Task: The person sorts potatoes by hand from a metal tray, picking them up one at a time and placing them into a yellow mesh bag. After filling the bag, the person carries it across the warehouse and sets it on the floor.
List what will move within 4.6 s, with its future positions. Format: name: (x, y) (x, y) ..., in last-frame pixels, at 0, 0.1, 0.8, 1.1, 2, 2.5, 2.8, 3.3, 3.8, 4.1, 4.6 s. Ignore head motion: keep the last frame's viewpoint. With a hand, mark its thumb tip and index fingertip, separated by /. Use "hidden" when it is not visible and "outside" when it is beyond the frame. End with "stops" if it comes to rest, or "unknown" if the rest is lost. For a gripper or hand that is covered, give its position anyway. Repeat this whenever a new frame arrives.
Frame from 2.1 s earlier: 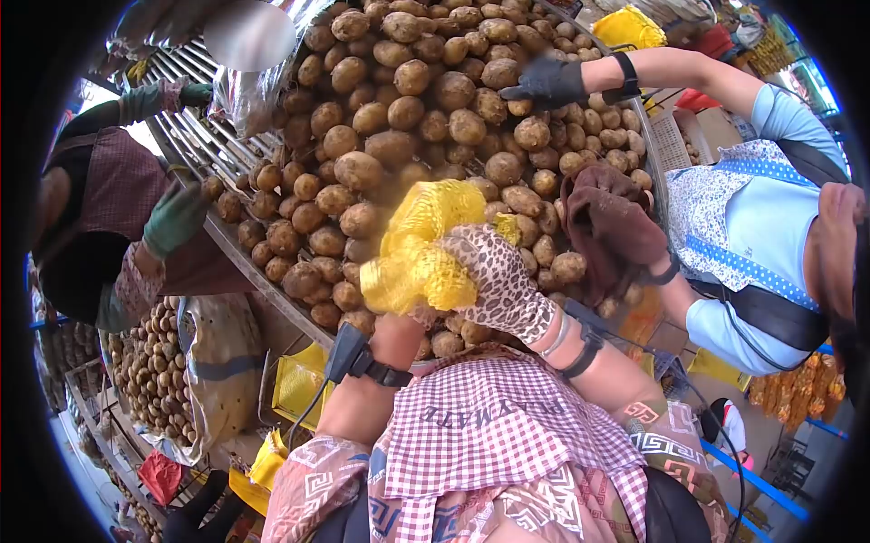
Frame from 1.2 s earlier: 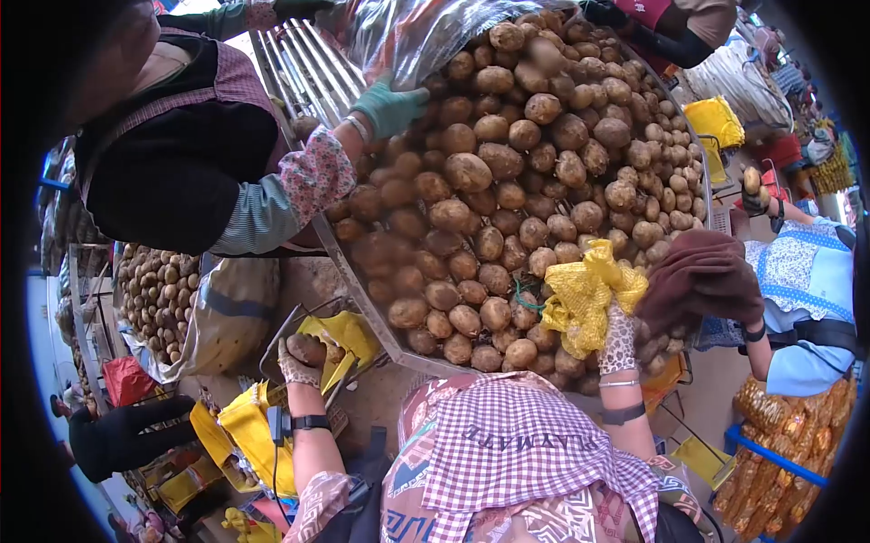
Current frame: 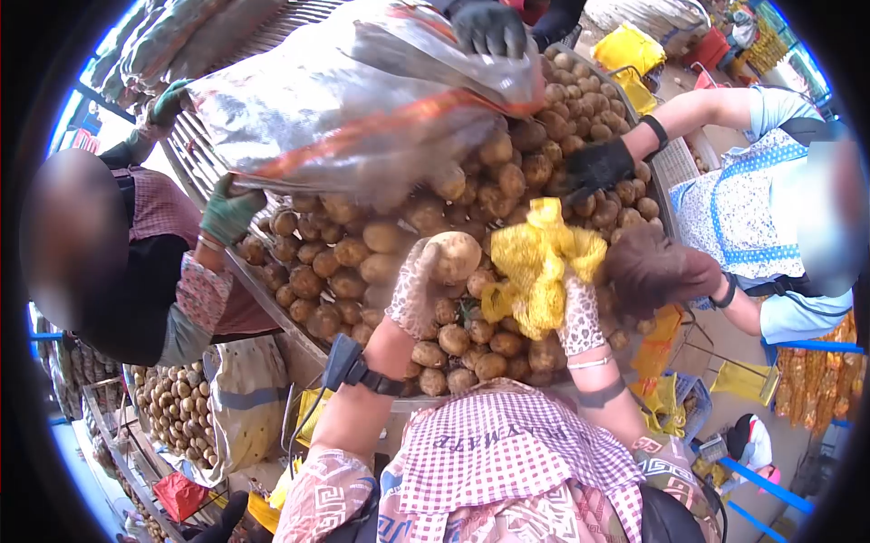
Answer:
crumpled yellow mesh bag: (541, 266) (539, 245) (458, 273) (445, 293) (400, 356) (473, 324) (468, 331) (529, 306) (535, 303) (626, 237) (711, 222)
large oblong potato: hidden hidden hidden hidden hidden hidden hidden hidden hidden (388, 267) (443, 284)
left hand: (435, 244)/(447, 236) (441, 246)/(460, 239) (442, 258)/(455, 246) (417, 288)/(446, 272) (364, 346)/(388, 331) (291, 405)/(295, 403) (317, 304)/(302, 283) (358, 253)/(322, 228) (372, 252)/(344, 222) (294, 222)/(282, 194) (344, 245)/(342, 217)
right hand: (557, 261)/(553, 252) (538, 255)/(548, 232) (463, 280)/(483, 239) (449, 315)/(469, 270) (423, 369)/(415, 334) (474, 334)/(479, 313) (472, 344)/(480, 320) (528, 336)/(537, 296) (546, 319)/(545, 293) (631, 255)/(649, 223) (698, 228)/(737, 220)

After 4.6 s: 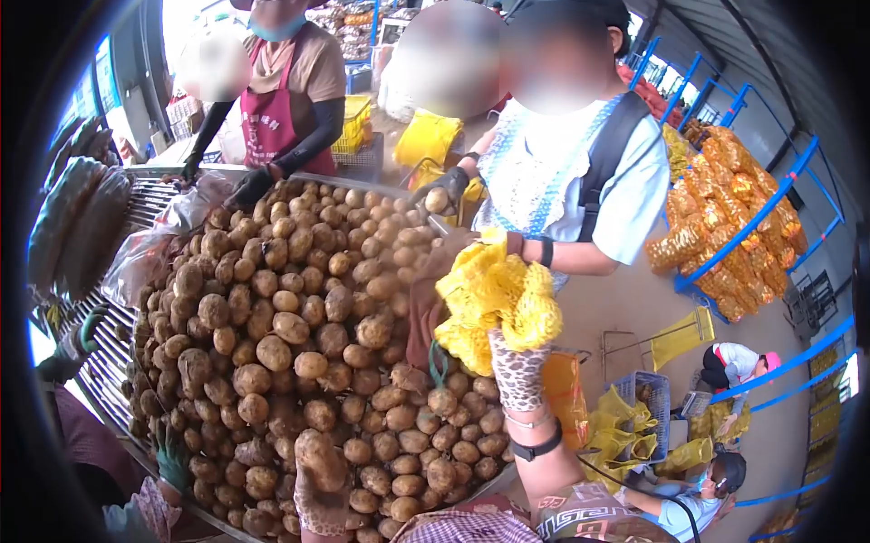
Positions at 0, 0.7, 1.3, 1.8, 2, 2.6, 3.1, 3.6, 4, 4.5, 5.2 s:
crumpled yellow mesh bag: (495, 304) (350, 403) (385, 356) (368, 362) (362, 356) (346, 441) (346, 431) (347, 399) (308, 423) (351, 450) (362, 456)
large oblong potato: (321, 460) (319, 448) (328, 441) (337, 441) (334, 440) (349, 460) (361, 476) (338, 459) (310, 468) (275, 538) hidden
left hand: (232, 458)/(220, 436) (289, 457)/(317, 427) (294, 438)/(326, 417) (298, 431)/(337, 413) (299, 440)/(334, 418) (322, 458)/(361, 446) (377, 475)/(348, 451) (302, 455)/(329, 433) (270, 466)/(298, 437) outside/(264, 515) outside
right hand: (484, 318)/(521, 282) (365, 432)/(363, 394) (374, 352)/(383, 332) (361, 354)/(366, 339) (357, 374)/(367, 344) (358, 454)/(350, 420) (356, 445)/(354, 424) (373, 411)/(366, 378) (335, 432)/(320, 397) (382, 466)/(357, 443) (382, 467)/(366, 434)

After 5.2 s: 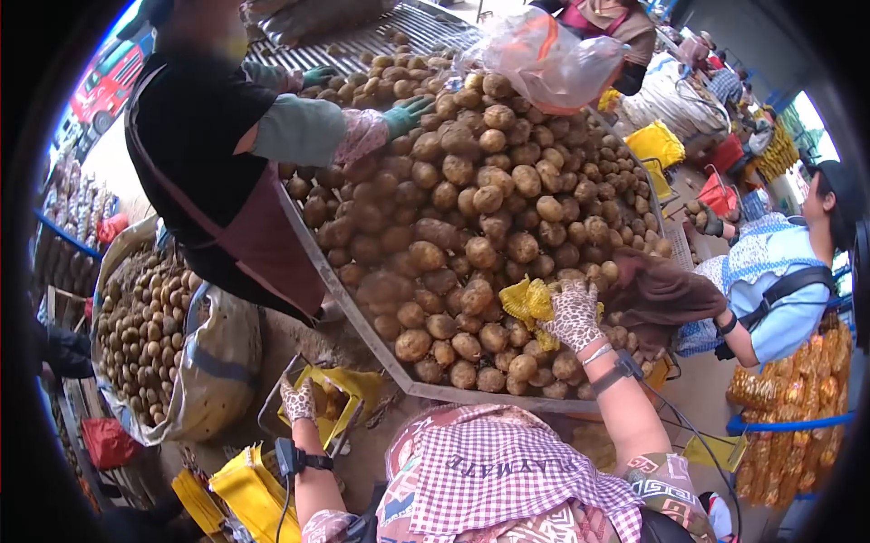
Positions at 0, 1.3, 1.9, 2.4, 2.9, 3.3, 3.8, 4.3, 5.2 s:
crumpled yellow mesh bag: (531, 305) (534, 222) (578, 251) (509, 251) (556, 253) (548, 249) (510, 249) (504, 289) (540, 312)
large rough potato: hidden hidden (498, 240) (499, 253) (500, 266) (488, 274) (482, 283) (427, 332) hidden
left hand: (308, 376)/(291, 370) (515, 200)/(534, 202) (478, 211)/(503, 217) (479, 231)/(503, 234) (475, 230)/(506, 241) (473, 243)/(494, 256) (468, 243)/(501, 249) (403, 299)/(436, 301) (517, 188)/(500, 174)
right hand: (541, 324)/(550, 291) (541, 254)/(559, 206) (567, 249)/(573, 240) (525, 266)/(542, 229) (549, 254)/(554, 245) (545, 258)/(560, 237) (525, 262)/(539, 230) (506, 310)/(517, 282) (539, 334)/(554, 300)

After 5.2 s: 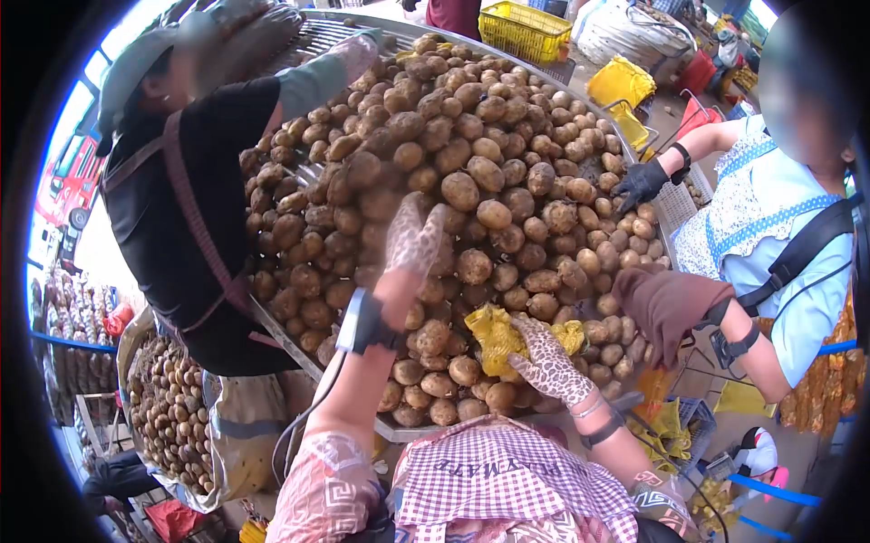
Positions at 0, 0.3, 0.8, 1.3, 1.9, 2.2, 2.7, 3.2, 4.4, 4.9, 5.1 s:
crumpled yellow mesh bag: (503, 339) (501, 347) (468, 254) (491, 301) (594, 383) (560, 420) (614, 346) (532, 313) (498, 345) (503, 341) (542, 321)
oval tan potato: (423, 179) (476, 188) (457, 237) (432, 307) (532, 390) (530, 418) (413, 424) (314, 463) hidden hidden hidden
left hand: (437, 213)/(418, 199) (485, 195)/(460, 176) (458, 239)/(462, 223) (399, 282)/(443, 274) (514, 347)/(558, 368) (520, 375)/(550, 387) (392, 394)/(426, 392) (296, 458)/(305, 451) (362, 410)/(352, 403) (441, 274)/(431, 233) (451, 257)/(442, 223)
right hand: (505, 366)/(518, 320) (503, 373)/(506, 330) (501, 275)/(498, 227) (484, 318)/(491, 289) (589, 393)/(608, 369) (557, 433)/(576, 410) (632, 354)/(636, 326) (539, 315)/(562, 293) (508, 364)/(512, 328) (514, 360)/(520, 325) (538, 332)/(551, 309)

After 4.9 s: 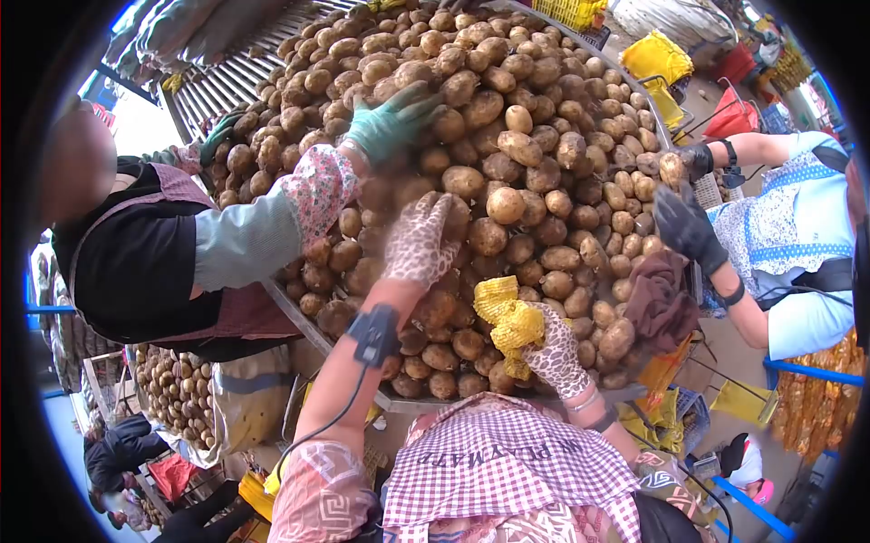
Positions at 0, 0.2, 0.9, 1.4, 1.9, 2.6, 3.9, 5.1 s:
crumpled yellow mesh bag: (510, 322) (553, 305) (468, 294) (547, 276) (535, 275) (541, 290) (469, 312) (625, 324)
oblong brown potato: (451, 216) (456, 207) (453, 249) (450, 287) (440, 309) (450, 339) (437, 344) hidden
left hand: (450, 245)/(442, 200) (461, 228)/(455, 189) (450, 277)/(465, 260) (418, 274)/(449, 262) (409, 280)/(452, 271) (419, 328)/(462, 309) (416, 316)/(447, 311) (314, 406)/(320, 403)
right hand: (519, 343)/(529, 306) (547, 316)/(563, 292) (491, 311)/(511, 254) (530, 275)/(540, 255) (523, 287)/(533, 259) (531, 277)/(529, 260) (475, 326)/(479, 294) (652, 328)/(638, 300)

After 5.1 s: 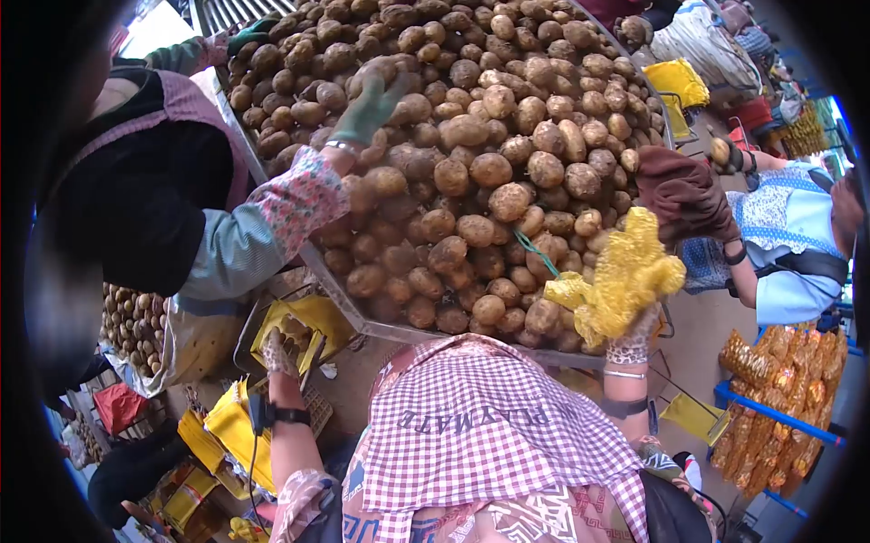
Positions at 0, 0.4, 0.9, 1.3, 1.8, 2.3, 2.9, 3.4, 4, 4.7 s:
crumpled yellow mesh bag: (621, 278) (702, 330) (534, 227) (508, 234) (491, 232) (542, 231) (594, 255) (586, 258) (556, 199) (576, 233)
round tan potato: (510, 202) (512, 201) hidden hidden hidden (443, 245) (290, 317) hidden hidden hidden
left hand: (274, 327)/(281, 326) (505, 239)/(513, 191) (531, 208)/(533, 193) (465, 213)/(493, 213) (457, 231)/(474, 223) (419, 227)/(465, 222) (270, 311)/(286, 303) (441, 264)/(441, 231) (515, 181)/(523, 175) (291, 322)/(318, 303)
right hand: (648, 284)/(635, 260) (721, 339)/(714, 285) (564, 245)/(596, 205) (517, 249)/(531, 211) (502, 252)/(517, 210) (529, 226)/(535, 220) (606, 252)/(601, 245) (600, 261)/(603, 252) (568, 214)/(601, 185) (591, 242)/(596, 233)

